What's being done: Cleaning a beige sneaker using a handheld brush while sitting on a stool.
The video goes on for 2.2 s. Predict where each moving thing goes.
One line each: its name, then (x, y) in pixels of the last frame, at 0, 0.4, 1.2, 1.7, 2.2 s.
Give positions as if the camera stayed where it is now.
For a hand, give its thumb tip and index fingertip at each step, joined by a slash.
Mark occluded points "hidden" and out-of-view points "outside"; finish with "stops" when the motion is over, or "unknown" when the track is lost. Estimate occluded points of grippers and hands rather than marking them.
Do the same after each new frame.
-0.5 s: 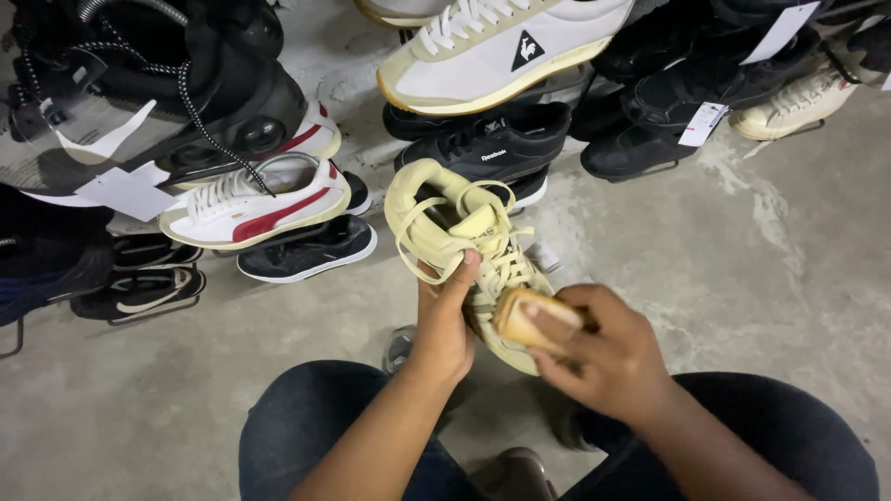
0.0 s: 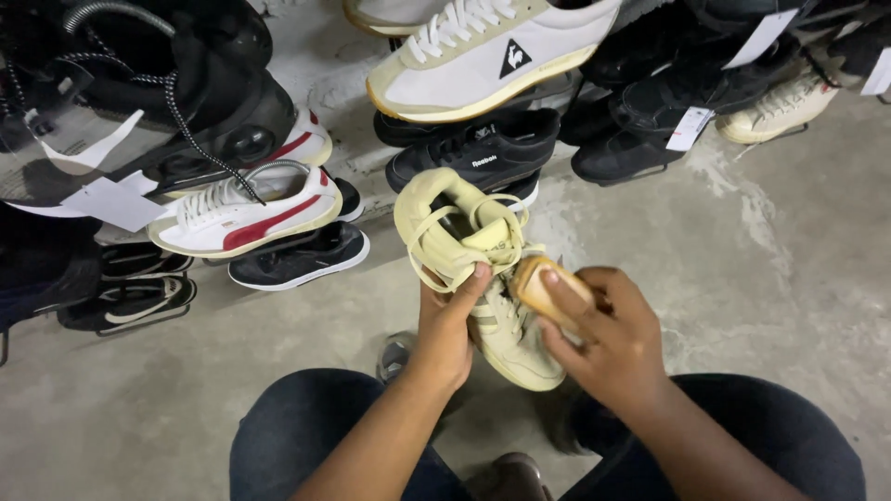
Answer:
beige sneaker: (476, 276) (486, 283) (509, 294) (509, 295) (500, 290)
wooden shoe brush: (555, 294) (546, 314) (607, 273) (586, 277) (586, 279)
left hand: (486, 268)/(464, 222) (494, 274)/(472, 231) (536, 284)/(480, 232) (544, 295)/(484, 234) (534, 289)/(470, 234)
right hand: (547, 313)/(549, 277) (541, 340)/(543, 304) (594, 282)/(613, 241) (579, 298)/(591, 256) (578, 298)/(592, 250)

